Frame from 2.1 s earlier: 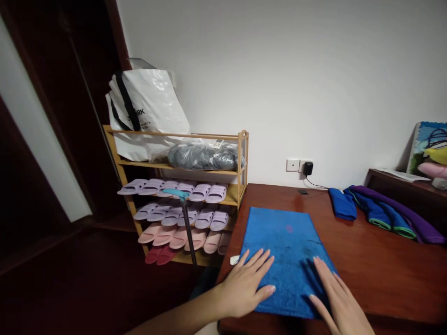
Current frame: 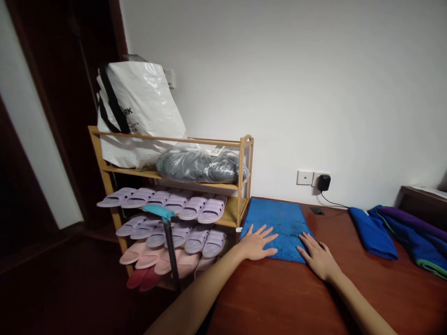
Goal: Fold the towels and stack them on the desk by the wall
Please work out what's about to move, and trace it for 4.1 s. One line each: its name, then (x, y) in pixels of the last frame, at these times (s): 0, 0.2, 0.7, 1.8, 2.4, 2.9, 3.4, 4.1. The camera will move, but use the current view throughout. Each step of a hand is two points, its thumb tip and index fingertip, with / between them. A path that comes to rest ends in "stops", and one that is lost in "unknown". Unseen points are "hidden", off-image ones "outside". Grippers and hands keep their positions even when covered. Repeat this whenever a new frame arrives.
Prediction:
royal blue towel: (372, 233) (372, 233) (372, 233) (372, 286) (384, 295) outside outside outside
right hand: (299, 249)/(300, 237) (297, 245)/(299, 234) (314, 243)/(313, 232) (390, 291)/(381, 282) (391, 286)/(397, 288) outside/(306, 323) outside outside/(330, 334)

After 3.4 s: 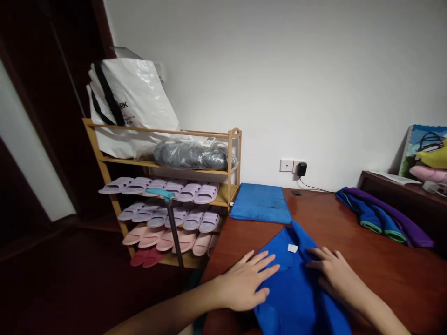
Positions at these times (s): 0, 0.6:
left hand: (266, 296)/(282, 269) (277, 309)/(289, 282)
right hand: (327, 278)/(305, 267) (290, 284)/(286, 260)

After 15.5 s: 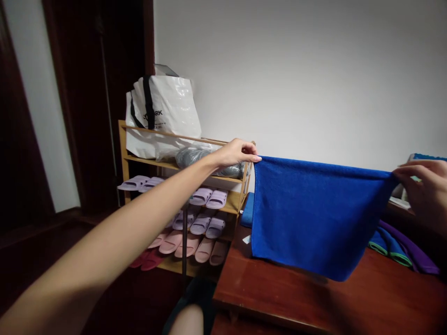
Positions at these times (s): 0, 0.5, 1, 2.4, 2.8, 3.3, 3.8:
royal blue towel: (311, 216) (308, 247) (291, 272) (273, 257) (275, 269) (280, 268) (280, 268)
left hand: (261, 162)/(258, 163) (239, 167)/(234, 166) (244, 208)/(240, 211) (263, 227)/(261, 218) (262, 226)/(262, 217) (260, 299)/(271, 269) (263, 257)/(269, 238)

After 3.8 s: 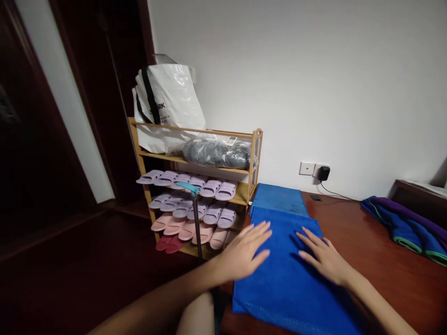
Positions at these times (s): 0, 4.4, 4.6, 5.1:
royal blue towel: (288, 263) (311, 238) (298, 245) (287, 240)
left hand: (269, 250)/(276, 231) (260, 156)/(258, 161) (265, 181)/(262, 186) (266, 194)/(263, 193)
right hand: (301, 253)/(297, 233) (391, 185)/(396, 180) (339, 190)/(339, 197) (318, 206)/(317, 212)

